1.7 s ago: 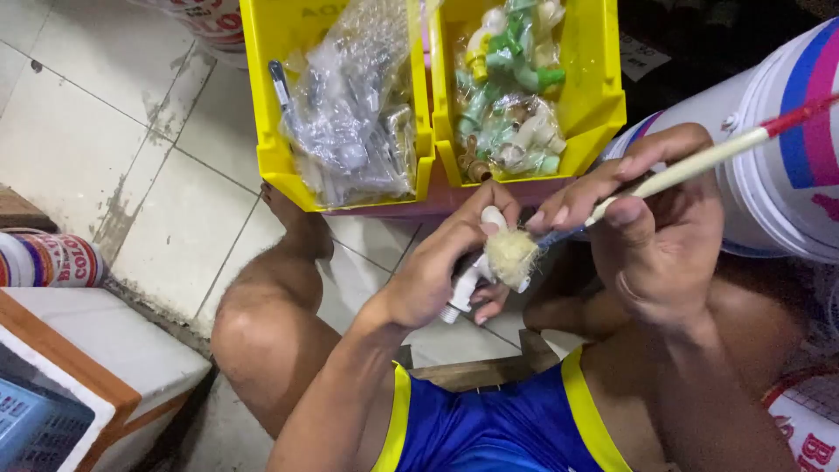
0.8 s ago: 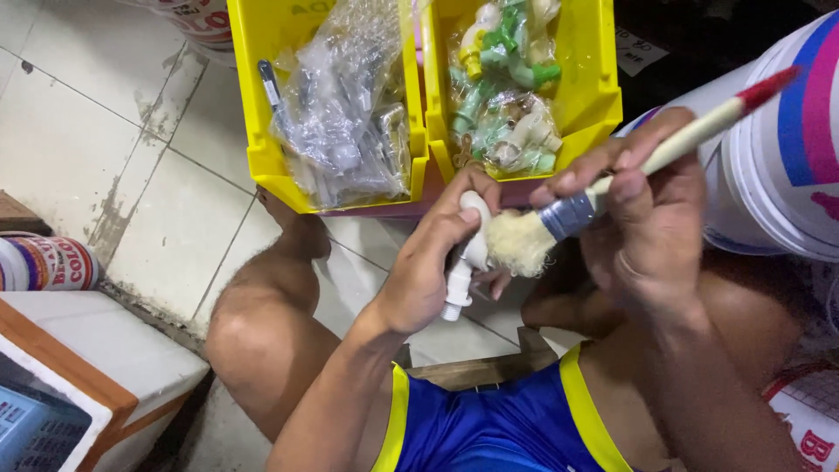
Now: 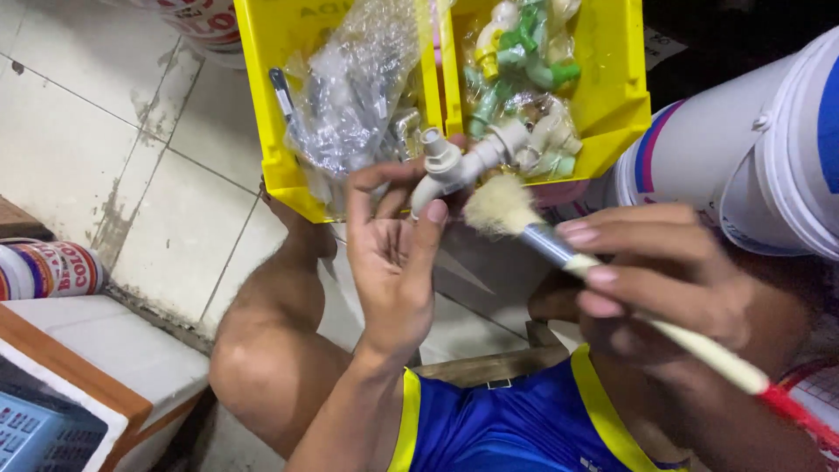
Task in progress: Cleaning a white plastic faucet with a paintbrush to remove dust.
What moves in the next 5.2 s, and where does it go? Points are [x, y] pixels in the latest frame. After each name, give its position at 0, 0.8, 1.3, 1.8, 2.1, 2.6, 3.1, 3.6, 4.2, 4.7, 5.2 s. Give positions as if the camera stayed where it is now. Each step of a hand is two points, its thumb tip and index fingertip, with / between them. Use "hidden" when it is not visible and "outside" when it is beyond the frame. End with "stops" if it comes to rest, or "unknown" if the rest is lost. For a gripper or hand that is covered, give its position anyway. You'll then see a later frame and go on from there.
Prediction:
white plastic faucet: [461, 167] [529, 176] [500, 167] [544, 207] [534, 191] [530, 191] [514, 183] [475, 179] [501, 200] [501, 190] [516, 207]
paintbrush with red-tipped cream handle: [636, 304] [722, 309] [669, 270] [710, 290] [705, 264] [701, 271] [718, 230] [622, 258] [683, 252] [665, 280] [701, 278]
left hand: [441, 206]/[409, 182] [505, 206]/[490, 168] [475, 200]/[451, 132] [539, 252]/[530, 208] [534, 233]/[518, 201] [510, 218]/[509, 177] [501, 202]/[484, 184] [450, 170]/[508, 135] [483, 191]/[543, 177] [472, 190]/[523, 192] [495, 198]/[555, 202]
right hand: [581, 296]/[587, 276] [695, 326]/[728, 310] [653, 275]/[647, 259] [690, 289]/[690, 278] [694, 259]/[683, 250] [674, 266]/[665, 255] [713, 232]/[695, 214] [575, 254]/[563, 245] [640, 237]/[633, 224] [608, 264]/[599, 247] [651, 276]/[645, 248]

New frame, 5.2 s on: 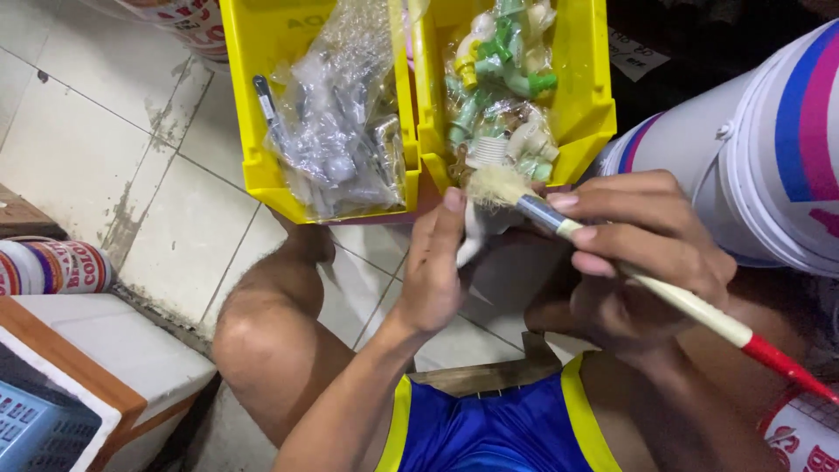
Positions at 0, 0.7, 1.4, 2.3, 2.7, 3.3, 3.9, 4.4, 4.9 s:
white plastic faucet: [477, 203] [462, 198] [447, 178] [422, 177] [430, 192] [465, 176] [465, 175] [459, 169] [473, 172]
paintbrush with red-tipped cream handle: [633, 271] [637, 227] [564, 299] [574, 308] [661, 264] [605, 300] [565, 291] [598, 276] [589, 288]
left hand: [454, 194]/[518, 199] [441, 182]/[506, 156] [426, 174]/[481, 136] [408, 182]/[452, 168] [446, 212]/[450, 158] [474, 210]/[443, 184] [469, 204]/[442, 192] [456, 202]/[436, 183] [477, 208]/[452, 184]
right hand: [584, 268]/[584, 242] [608, 231]/[592, 213] [510, 295]/[507, 276] [517, 293]/[524, 273] [639, 269]/[637, 244] [548, 280]/[548, 265] [517, 277]/[520, 258] [556, 256]/[544, 237] [558, 294]/[533, 250]

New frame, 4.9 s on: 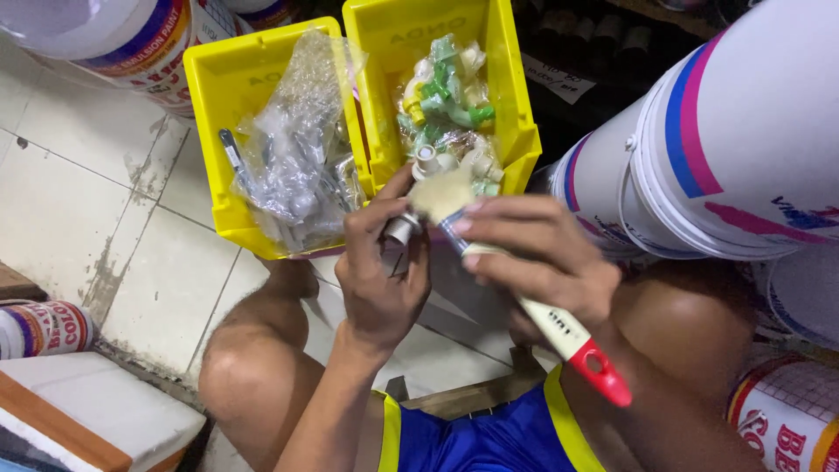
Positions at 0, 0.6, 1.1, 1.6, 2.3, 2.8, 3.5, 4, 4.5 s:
white plastic faucet: [419, 197] [430, 197] [430, 202] [413, 190] [426, 225] [447, 237] [447, 240] [459, 243] [449, 233]
paintbrush with red-tipped cream handle: [514, 286] [548, 270] [552, 249] [532, 266] [545, 287] [531, 336] [540, 338] [571, 308] [546, 316]
left hand: [428, 228]/[401, 209] [432, 229]/[413, 216] [428, 235]/[404, 221] [416, 230]/[384, 211] [431, 247]/[400, 241] [441, 281]/[408, 208] [441, 279]/[431, 226] [457, 284]/[447, 230] [445, 273]/[436, 222]
right hand: [486, 293]/[466, 258] [503, 259]/[492, 250] [522, 235]/[511, 231] [496, 261]/[483, 254] [518, 270]/[503, 264] [516, 345]/[484, 326] [528, 353]/[496, 332] [559, 321]/[531, 300] [525, 329]/[503, 307]

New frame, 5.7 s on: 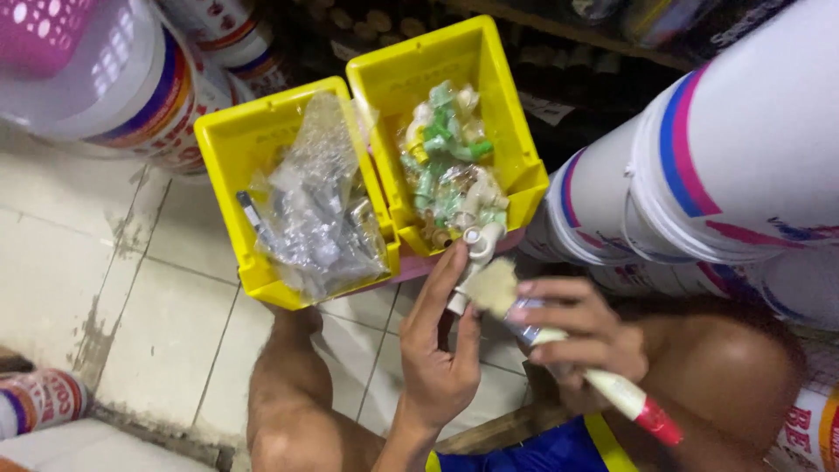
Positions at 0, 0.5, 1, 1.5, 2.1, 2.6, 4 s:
white plastic faucet: [473, 262] [465, 264] [464, 245] [465, 247] [462, 248] [461, 240] [455, 227]
paintbrush with red-tipped cream handle: [570, 351] [563, 362] [585, 303] [592, 299] [591, 308] [585, 304] [579, 286]
left hand: [472, 304]/[462, 252] [462, 308]/[451, 254] [468, 284]/[449, 231] [466, 289]/[446, 236] [466, 289]/[446, 235] [464, 282]/[444, 229] [456, 269]/[439, 217]
right hand: [570, 374]/[535, 352] [561, 387]/[530, 365] [579, 314]/[552, 303] [580, 301]/[556, 292] [576, 313]/[554, 303] [579, 318]/[551, 298] [572, 293]/[551, 290]

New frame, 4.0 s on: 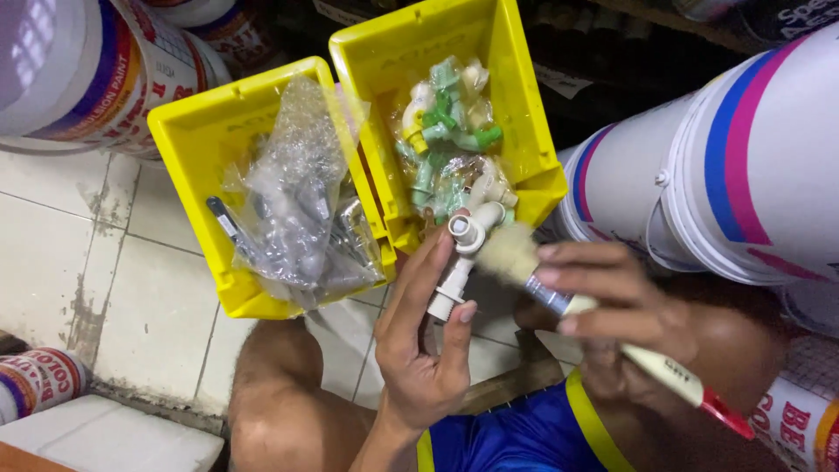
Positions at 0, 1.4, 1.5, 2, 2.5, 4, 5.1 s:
white plastic faucet: [464, 256] [463, 262] [464, 260] [464, 259] [459, 261] [459, 260] [468, 276]
paintbrush with red-tipped cream handle: [603, 328] [601, 335] [587, 363] [603, 333] [602, 329] [606, 322] [573, 394]
left hand: [464, 304]/[446, 243] [466, 307]/[451, 247] [461, 311]/[445, 248] [467, 306]/[448, 244] [461, 308]/[442, 245] [459, 307]/[443, 245] [456, 322]/[432, 255]
right hand: [595, 339]/[569, 326] [595, 353]/[566, 335] [581, 379]/[545, 362] [589, 331]/[562, 331] [585, 354]/[564, 326] [591, 324]/[569, 314] [562, 413]/[521, 376]

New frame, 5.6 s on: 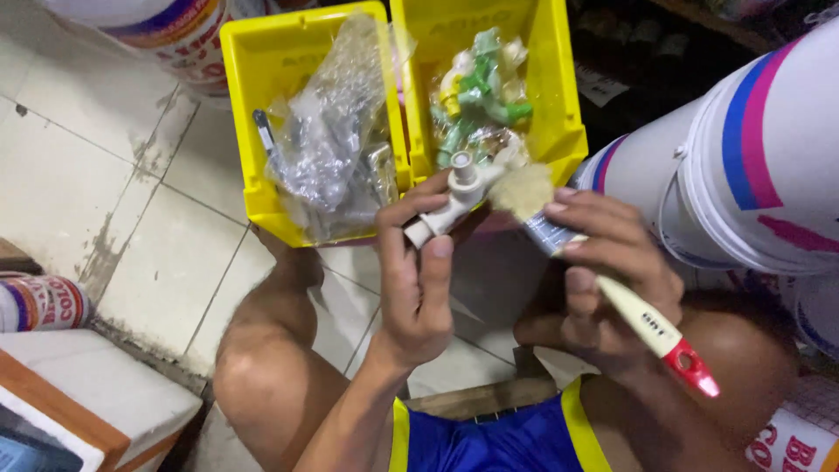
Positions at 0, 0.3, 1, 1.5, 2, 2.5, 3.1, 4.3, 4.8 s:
white plastic faucet: [456, 199] [452, 202] [487, 201] [450, 193] [437, 179] [466, 201] [477, 189] [497, 199] [475, 250]
paintbrush with red-tipped cream handle: [603, 278] [583, 283] [574, 315] [580, 274] [554, 288] [578, 294] [576, 293] [561, 179] [562, 177]
left hand: [438, 240]/[441, 202] [438, 238]/[439, 203] [467, 250]/[454, 221] [448, 235]/[424, 175] [426, 218]/[413, 158] [464, 240]/[439, 166] [464, 235]/[446, 162] [441, 212]/[452, 173] [452, 252]/[450, 216]
right hand: [581, 272]/[567, 251] [550, 271]/[544, 256] [542, 309]/[532, 281] [541, 259]/[540, 244] [519, 277]/[518, 253] [540, 280]/[542, 258] [534, 285]/[532, 261] [553, 189]/[554, 165] [563, 196]/[559, 182]

